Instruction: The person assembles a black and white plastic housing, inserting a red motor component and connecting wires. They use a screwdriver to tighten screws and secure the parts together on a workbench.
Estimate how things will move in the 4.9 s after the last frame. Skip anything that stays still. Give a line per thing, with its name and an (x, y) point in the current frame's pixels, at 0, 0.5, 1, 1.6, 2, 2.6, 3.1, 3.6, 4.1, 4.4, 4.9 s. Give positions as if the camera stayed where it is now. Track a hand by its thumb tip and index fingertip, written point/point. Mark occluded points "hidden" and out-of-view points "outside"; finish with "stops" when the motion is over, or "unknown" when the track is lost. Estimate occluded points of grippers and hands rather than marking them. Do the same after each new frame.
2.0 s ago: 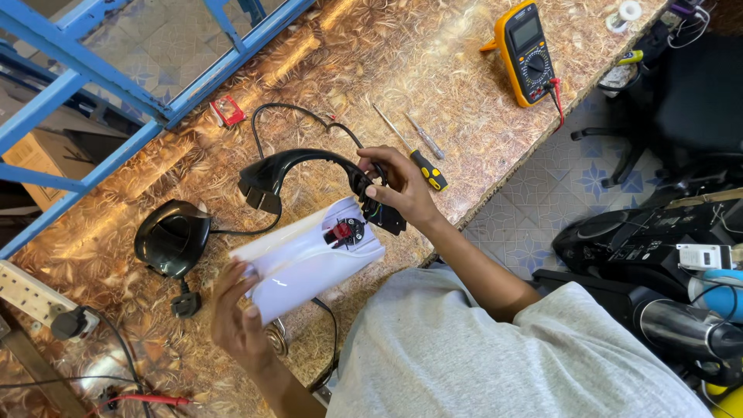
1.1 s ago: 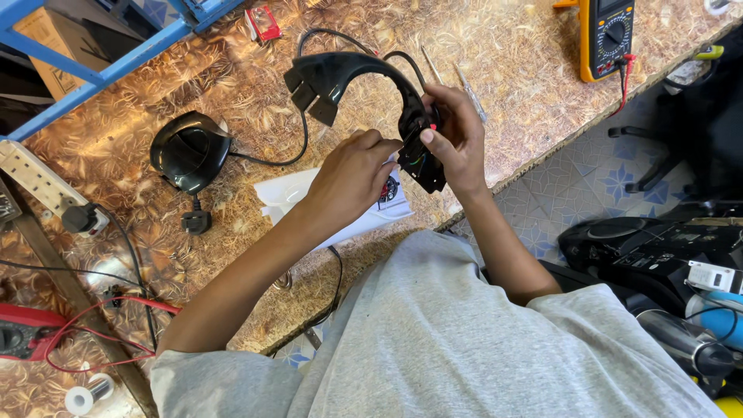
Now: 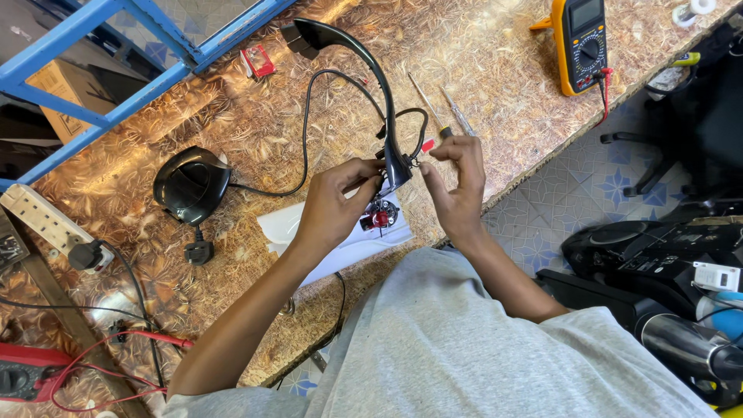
curved black kettle handle with cord: (383, 91) (392, 85) (379, 95) (356, 144) (348, 153) (347, 159) (343, 151) (338, 151) (337, 147) stops
left hand: (380, 178)/(386, 176) (389, 185)/(389, 188) (394, 195)/(394, 198) (394, 205)/(395, 203) (386, 188)/(369, 136) (360, 168)/(363, 154) (345, 156)/(350, 144) (336, 156)/(343, 141) (329, 152)/(341, 138) (339, 152)/(344, 140) (342, 155)/(352, 147)
right hand: (428, 161)/(431, 149) (408, 182)/(403, 144) (422, 168)/(407, 131) (411, 176)/(400, 160) (410, 168)/(406, 167) (432, 178)/(434, 188) (418, 205)/(403, 204) (413, 189)/(404, 185) (417, 191)/(412, 193) (405, 201)/(407, 197) (396, 201)/(400, 195)

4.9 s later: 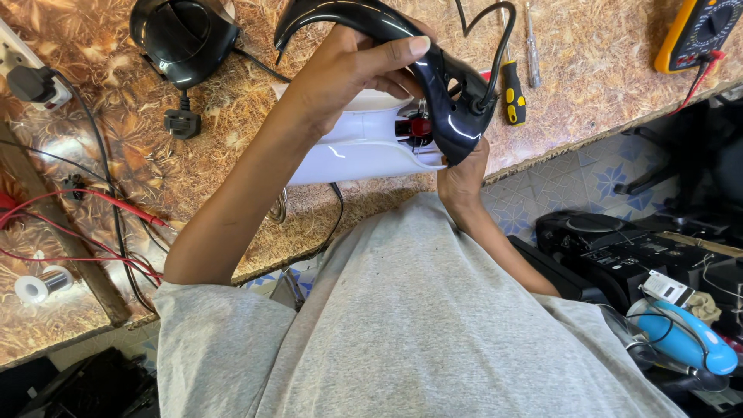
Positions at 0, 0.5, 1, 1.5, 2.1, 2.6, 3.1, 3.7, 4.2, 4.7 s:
white plastic kettle body with red switch: (362, 137) (362, 137) (362, 137) (352, 145) (360, 144) (355, 150) (355, 150) (355, 150) (353, 147) (372, 121)
curved black kettle handle with cord: (406, 33) (400, 33) (393, 46) (453, 51) (526, 112) (454, 212) (433, 227) (426, 235) (468, 228) (531, 126)
left hand: (424, 46)/(431, 40) (408, 43)/(416, 35) (419, 69)/(425, 55) (424, 141)/(397, 114) (376, 157)/(377, 154) (363, 266)/(407, 164) (335, 219)/(342, 230) (335, 210)/(332, 216) (343, 207)/(342, 177) (397, 167)/(376, 156)
right hand: (436, 130)/(444, 124) (435, 131)/(441, 142) (452, 145)/(469, 63) (461, 89)/(458, 62) (540, 141)/(521, 117) (462, 216)/(455, 190) (464, 152)/(444, 144) (442, 194)/(422, 190) (465, 198)/(432, 191) (469, 204)/(442, 180)

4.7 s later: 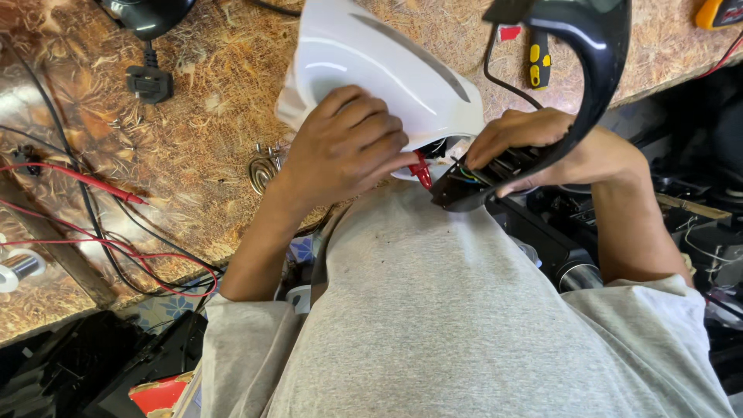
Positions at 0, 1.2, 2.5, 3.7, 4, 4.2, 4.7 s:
white plastic kettle body with red switch: (381, 87) (391, 79) (396, 77) stops
curved black kettle handle with cord: (586, 114) (657, 134) (619, 95) (616, 88) (630, 84) (620, 87) (616, 99)
left hand: (424, 157)/(400, 143) (504, 113)/(475, 101) (514, 93)/(481, 96) (508, 95)/(479, 92) (511, 100)/(483, 95) (497, 125)/(483, 101) (462, 139)/(477, 128)
right hand: (503, 199)/(472, 169) (522, 210)/(499, 174) (532, 173)/(506, 153) (514, 173)/(490, 153) (529, 168)/(498, 135) (540, 163)/(507, 142) (538, 164)/(506, 143)

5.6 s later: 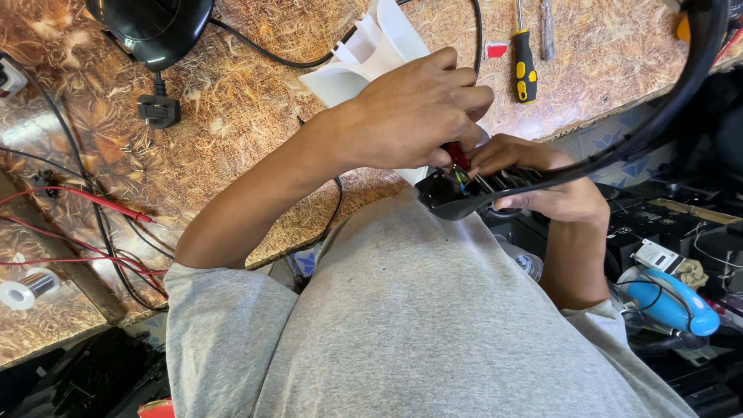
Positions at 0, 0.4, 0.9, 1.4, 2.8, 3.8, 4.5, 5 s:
white plastic kettle body with red switch: (383, 84) (383, 89) (380, 96) (377, 96) (365, 102) stops
curved black kettle handle with cord: (627, 146) (593, 195) (595, 208) (543, 175) (598, 226) (587, 249) (580, 255) (576, 249)
left hand: (450, 164)/(452, 149) (451, 162)/(447, 144) (445, 166)/(443, 149) (441, 168)/(442, 149) (430, 172)/(432, 156) (438, 165)/(419, 154) (448, 149)/(431, 148) (454, 154)/(438, 150)
right hand: (498, 205)/(477, 178) (494, 217)/(465, 201) (505, 206)/(462, 213) (461, 205)/(438, 207) (477, 224)/(459, 221) (442, 192)/(445, 180) (453, 183)/(454, 179) (450, 180)/(451, 174)

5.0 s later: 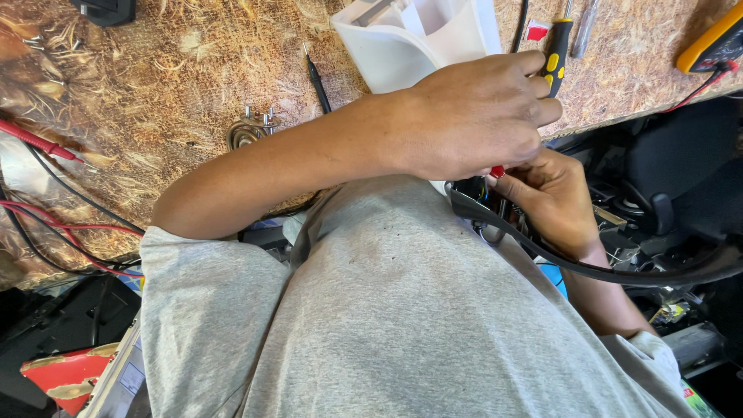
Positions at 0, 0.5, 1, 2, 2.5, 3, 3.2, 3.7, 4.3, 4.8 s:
white plastic kettle body with red switch: (427, 64) (428, 63) (431, 64) (435, 66) (432, 63) (456, 57) (461, 54) (465, 62) (487, 70) (491, 66)
curved black kettle handle with cord: (615, 276) (618, 271) (620, 263) (624, 240) (628, 256) (616, 259) (616, 253) (617, 235) (619, 242) (636, 247)
left hand: (518, 157)/(501, 148) (517, 149)/(506, 150) (500, 170)/(485, 157) (498, 168)/(497, 160) (508, 162)/(500, 159) (488, 189)/(494, 167) (488, 188)/(495, 167) (495, 182)/(507, 167) (531, 176)/(530, 159) (556, 180)/(526, 163)
right hand: (488, 178)/(491, 172) (488, 167)/(497, 173) (498, 185)/(496, 194) (500, 189)/(492, 194) (507, 195)/(509, 202) (492, 196)/(486, 201) (494, 196)/(490, 202) (500, 187)/(490, 189) (500, 184)/(494, 188) (515, 182)/(511, 179)

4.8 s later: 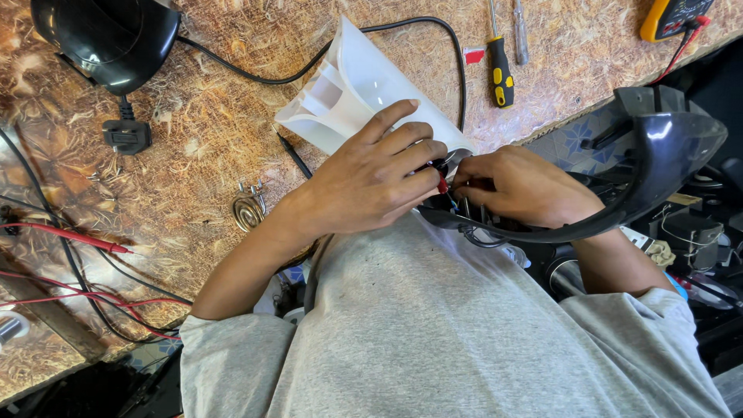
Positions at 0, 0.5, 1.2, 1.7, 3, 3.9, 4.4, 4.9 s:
white plastic kettle body with red switch: (367, 113) (373, 112) (379, 114) (383, 112) (382, 108) (409, 93) (423, 91) (428, 87)
curved black kettle handle with cord: (590, 228) (596, 225) (591, 223) (594, 209) (544, 132) (552, 95) (550, 95) (533, 92)
left hand: (451, 186)/(431, 177) (469, 243)/(449, 208) (447, 231)/(438, 210) (440, 217)/(434, 191) (449, 234)/(421, 208) (449, 206)/(445, 200) (465, 204)/(457, 197) (466, 202)/(462, 190)
right hand: (459, 192)/(459, 190) (464, 187)/(468, 191) (467, 187)/(478, 193) (477, 181)/(494, 183) (474, 179)/(473, 187) (628, 136)/(612, 145) (505, 204)/(513, 154) (534, 175)/(534, 137)

